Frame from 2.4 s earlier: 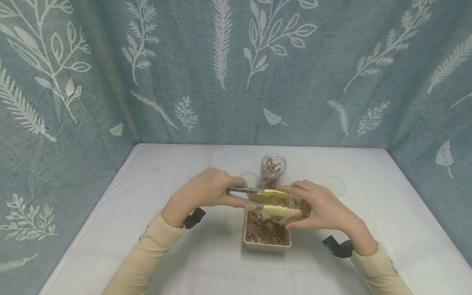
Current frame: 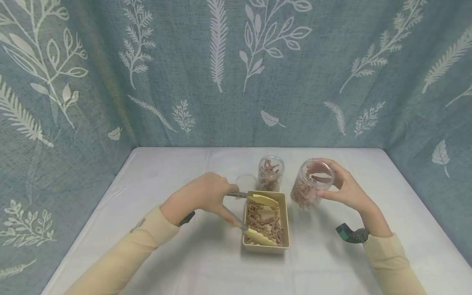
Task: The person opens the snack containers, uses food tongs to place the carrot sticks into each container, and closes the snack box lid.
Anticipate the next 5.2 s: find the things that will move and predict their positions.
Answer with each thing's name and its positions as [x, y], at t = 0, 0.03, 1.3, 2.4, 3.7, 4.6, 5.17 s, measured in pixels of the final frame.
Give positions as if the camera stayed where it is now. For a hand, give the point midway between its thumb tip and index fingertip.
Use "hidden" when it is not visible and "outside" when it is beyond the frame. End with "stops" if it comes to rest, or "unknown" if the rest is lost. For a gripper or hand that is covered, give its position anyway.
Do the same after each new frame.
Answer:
metal tongs with yellow tips: [240, 210] [240, 210] [246, 213] [248, 210] [241, 206] [234, 202] [232, 196]
clear plastic snack jar: [311, 183] [311, 183] [309, 185] [310, 186] [311, 187] [307, 192] [303, 196]
left hand: [226, 210] [226, 210] [231, 213] [230, 212] [222, 209] [213, 206] [210, 200]
right hand: [303, 176] [303, 176] [300, 178] [300, 178] [301, 178] [293, 187] [286, 194]

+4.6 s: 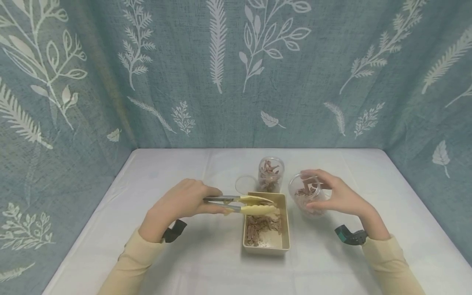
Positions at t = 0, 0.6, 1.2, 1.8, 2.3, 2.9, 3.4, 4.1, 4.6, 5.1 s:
metal tongs with yellow tips: [235, 203] [233, 197] [246, 197] [251, 200] [246, 200] [235, 198] [234, 209] [239, 216] [242, 216] [242, 209]
clear plastic snack jar: [308, 193] [304, 196] [299, 203] [298, 205] [301, 204] [304, 199] [308, 195] stops
left hand: [213, 208] [210, 202] [225, 202] [230, 203] [226, 203] [213, 205] [219, 208] [221, 220] [228, 213] [224, 208]
right hand: [293, 188] [286, 195] [279, 203] [279, 204] [279, 203] [289, 197] [295, 192] stops

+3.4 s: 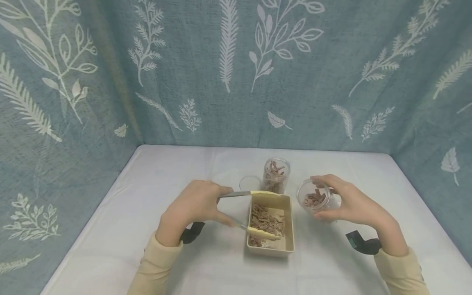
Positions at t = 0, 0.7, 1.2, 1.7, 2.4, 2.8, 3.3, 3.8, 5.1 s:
metal tongs with yellow tips: [240, 209] [245, 217] [247, 216] [248, 209] [247, 208] [247, 209] [250, 209] [247, 210] [245, 189]
left hand: [225, 208] [227, 220] [234, 213] [230, 207] [228, 205] [229, 206] [237, 207] [230, 208] [220, 189]
right hand: [302, 194] [301, 195] [301, 195] [303, 194] [305, 193] [305, 192] [305, 193] [305, 193] [294, 200]

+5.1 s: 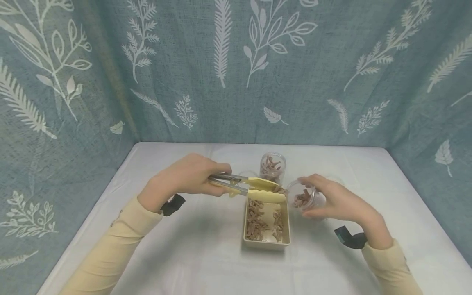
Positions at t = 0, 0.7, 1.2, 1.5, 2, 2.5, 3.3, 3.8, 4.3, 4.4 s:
metal tongs with yellow tips: [240, 184] [258, 185] [262, 188] [253, 183] [238, 191] [235, 200] [244, 197] stops
clear plastic snack jar: [305, 197] [302, 199] [303, 200] [308, 196] [314, 185] [318, 171] stops
left hand: [216, 185] [233, 185] [238, 188] [229, 185] [217, 193] [215, 200] [228, 196] [231, 193] stops
right hand: [290, 195] [285, 198] [285, 198] [292, 194] [307, 175] [314, 161] [312, 162] unknown

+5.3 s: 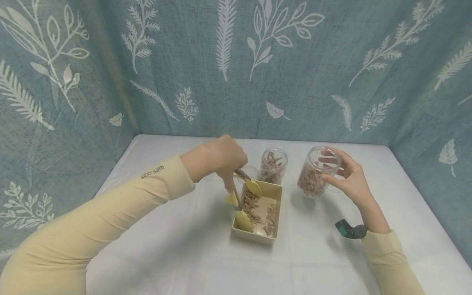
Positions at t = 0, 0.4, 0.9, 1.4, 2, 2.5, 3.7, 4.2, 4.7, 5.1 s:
metal tongs with yellow tips: [240, 188] [240, 187] [241, 185] [238, 186] [235, 193] [235, 191] [234, 190] [228, 186] [226, 189] [232, 185]
clear plastic snack jar: [319, 171] [318, 172] [317, 172] [318, 172] [318, 172] [316, 174] [317, 173] [309, 184] [306, 187] [305, 188]
left hand: [224, 181] [224, 180] [226, 180] [220, 181] [223, 186] [221, 188] [217, 186] [212, 184] [210, 186] [221, 181]
right hand: [312, 161] [311, 162] [311, 162] [311, 162] [311, 162] [308, 163] [309, 163] [298, 176] [295, 179] [294, 179]

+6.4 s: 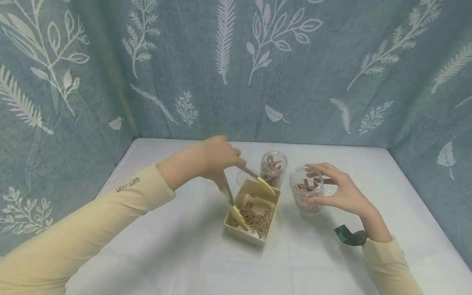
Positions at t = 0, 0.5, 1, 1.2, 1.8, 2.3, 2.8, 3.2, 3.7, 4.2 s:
metal tongs with yellow tips: [240, 180] [242, 195] [242, 195] [239, 188] [243, 178] [250, 172] [255, 168] [255, 166] [257, 172] [260, 179]
left hand: [225, 180] [226, 192] [224, 192] [223, 186] [227, 173] [239, 165] [244, 166] [244, 164] [247, 172] [251, 177]

